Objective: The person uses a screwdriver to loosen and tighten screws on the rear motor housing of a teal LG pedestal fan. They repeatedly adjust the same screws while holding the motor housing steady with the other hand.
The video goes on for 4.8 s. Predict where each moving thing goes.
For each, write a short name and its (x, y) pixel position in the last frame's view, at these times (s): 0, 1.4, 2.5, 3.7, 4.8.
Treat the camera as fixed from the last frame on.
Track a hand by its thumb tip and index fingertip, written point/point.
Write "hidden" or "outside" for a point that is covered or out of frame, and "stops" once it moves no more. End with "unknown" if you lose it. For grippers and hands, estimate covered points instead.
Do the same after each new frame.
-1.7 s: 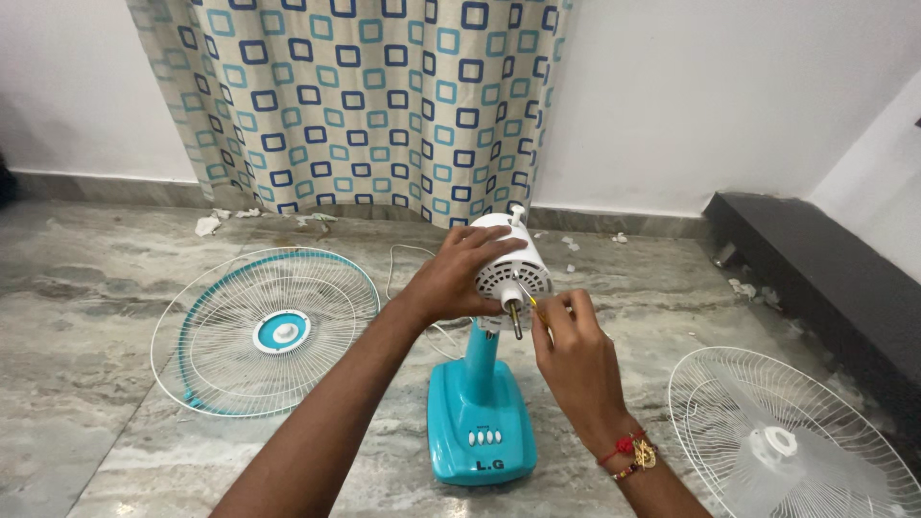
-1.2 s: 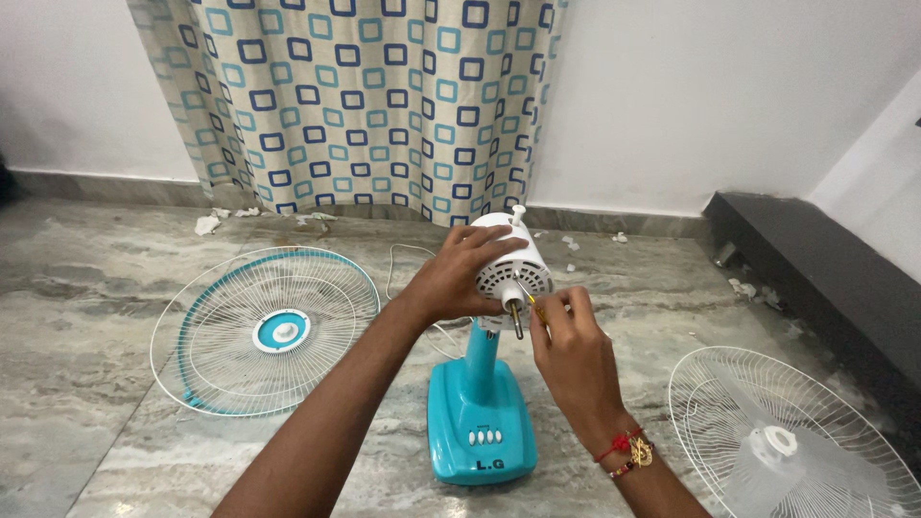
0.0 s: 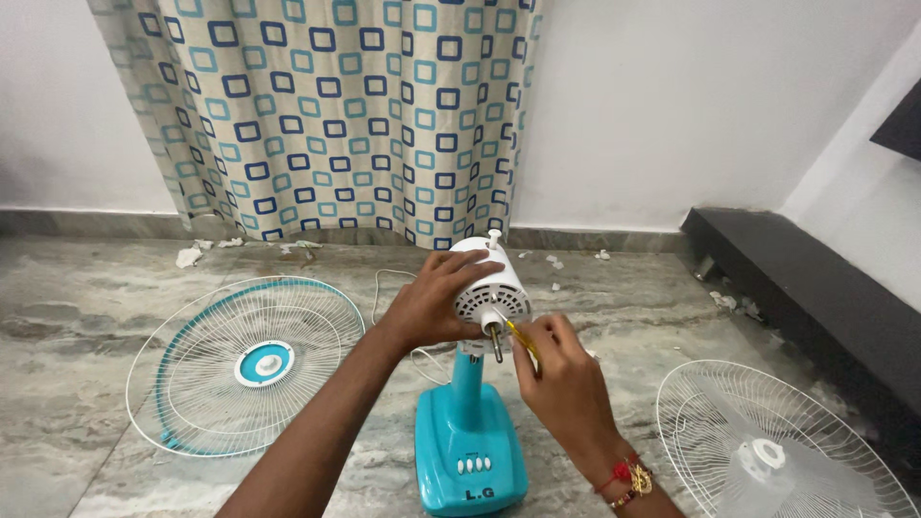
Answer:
right hand: (518, 348)/(522, 330) (516, 345)/(518, 333) (516, 330)/(518, 332) (514, 345)/(515, 332) (521, 329)/(520, 336)

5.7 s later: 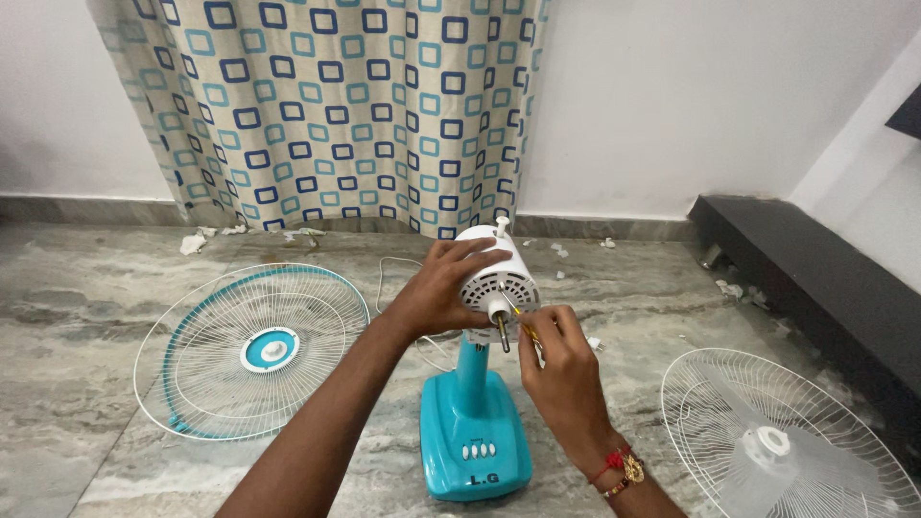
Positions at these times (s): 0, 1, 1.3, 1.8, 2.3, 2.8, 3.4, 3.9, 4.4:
yellow-handled screwdriver: (527, 327) (519, 314) (529, 320) (518, 313) (516, 310) (517, 313) (527, 331) (523, 319) (521, 317)

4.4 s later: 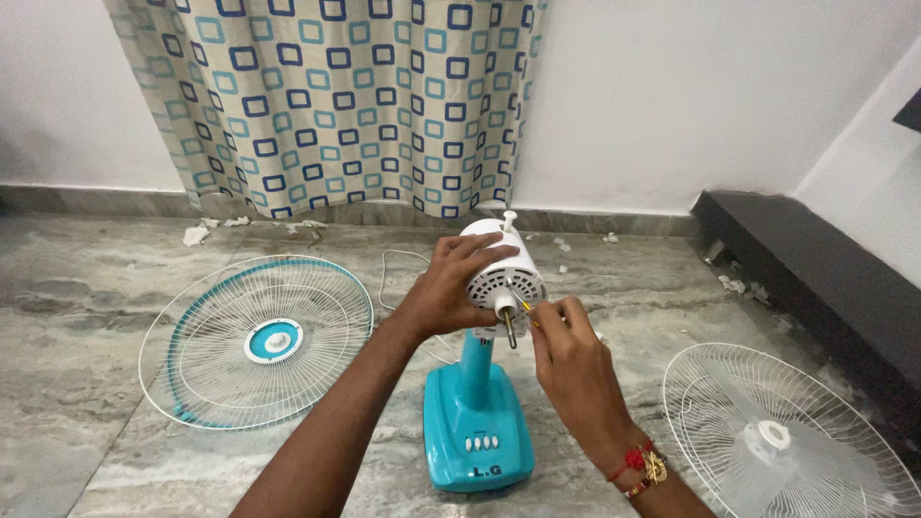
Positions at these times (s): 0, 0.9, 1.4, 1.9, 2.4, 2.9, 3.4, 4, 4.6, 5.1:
yellow-handled screwdriver: (528, 309) (522, 305) (524, 307) (523, 309) (523, 309) (525, 311) (557, 343) (626, 436) (622, 517) outside
teal fan body with white motor housing: (478, 355) (479, 354) (478, 352) (479, 353) (480, 353) (482, 354) (484, 354) (492, 359) stops
right hand: (530, 330)/(535, 317) (537, 331)/(531, 317) (523, 314)/(528, 322) (525, 308)/(524, 319) (530, 309)/(527, 321) (535, 306)/(528, 316) (562, 335)/(553, 349) (627, 446)/(625, 438) (613, 514)/(621, 505) (646, 487)/(646, 481)

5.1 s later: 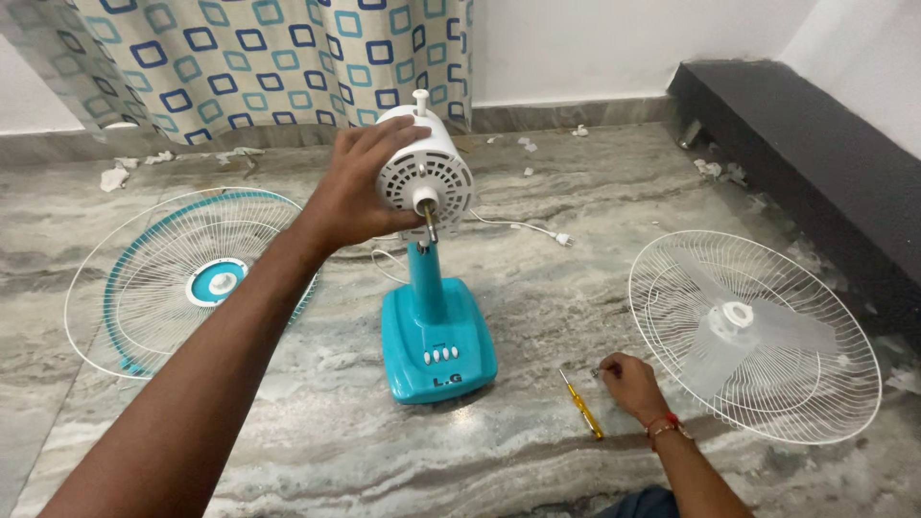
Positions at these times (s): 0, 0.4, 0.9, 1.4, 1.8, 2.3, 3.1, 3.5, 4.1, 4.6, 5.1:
teal fan body with white motor housing: (424, 266) (424, 264) (420, 261) (425, 261) (424, 258) (409, 259) (391, 262) (397, 263) (400, 262) (401, 261) (409, 262)
small metal screw: (596, 373) (597, 374) (602, 332) (504, 202) (438, 212) hidden hidden hidden hidden (441, 256) hidden
left hand: (417, 231)/(424, 135) (420, 222)/(426, 130) (420, 222)/(420, 130) (419, 213)/(420, 124) (416, 234)/(423, 119) (406, 231)/(412, 121) (404, 235)/(407, 119) (406, 233)/(412, 120) (402, 235)/(407, 112) (418, 223)/(404, 110) (416, 210)/(406, 114)
right hand: (606, 373)/(606, 367) (604, 370)/(605, 367) (601, 337)/(608, 331) (506, 209)/(509, 196) (442, 217)/(443, 209) (431, 220)/(435, 210) (416, 213)/(426, 206) (419, 209)/(431, 204) (426, 215)/(432, 204) (443, 262)/(447, 254) (450, 337)/(456, 329)

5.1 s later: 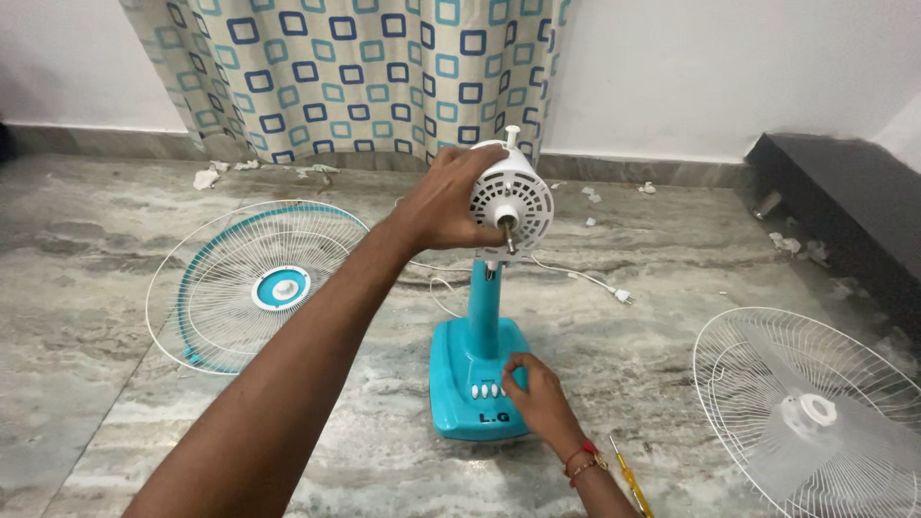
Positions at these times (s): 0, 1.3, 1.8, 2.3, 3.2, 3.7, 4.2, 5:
left hand: (499, 243)/(505, 154) (514, 243)/(497, 158) (525, 247)/(500, 161) (526, 246)/(492, 159) (538, 250)/(482, 168) (541, 246)/(478, 167) (536, 264)/(492, 153) (521, 259)/(501, 153)
right hand: (504, 374)/(510, 368) (534, 406)/(525, 408) (558, 382)/(556, 385) (573, 153)/(571, 149) (521, 125)/(524, 123) (521, 122)/(526, 124) stops

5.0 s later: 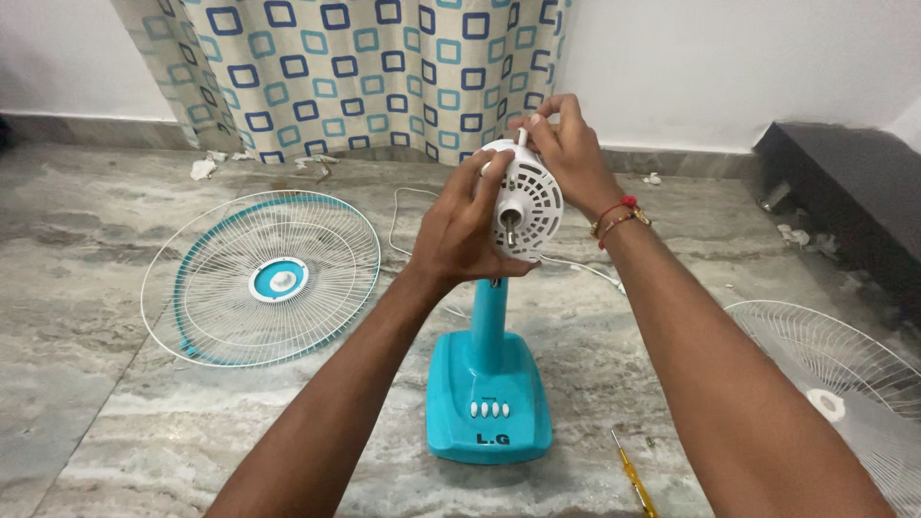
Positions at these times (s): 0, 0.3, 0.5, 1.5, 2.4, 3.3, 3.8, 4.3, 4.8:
small metal screw: hidden hidden hidden hidden (546, 219) (526, 211) (533, 219) stops
right hand: (533, 114)/(539, 114) (535, 116)/(540, 116) (537, 116)/(541, 116) (537, 122)/(540, 122) (547, 225)/(552, 216) (531, 213)/(546, 215) (541, 216)/(548, 209) (534, 219)/(539, 210) (538, 222)/(537, 211)

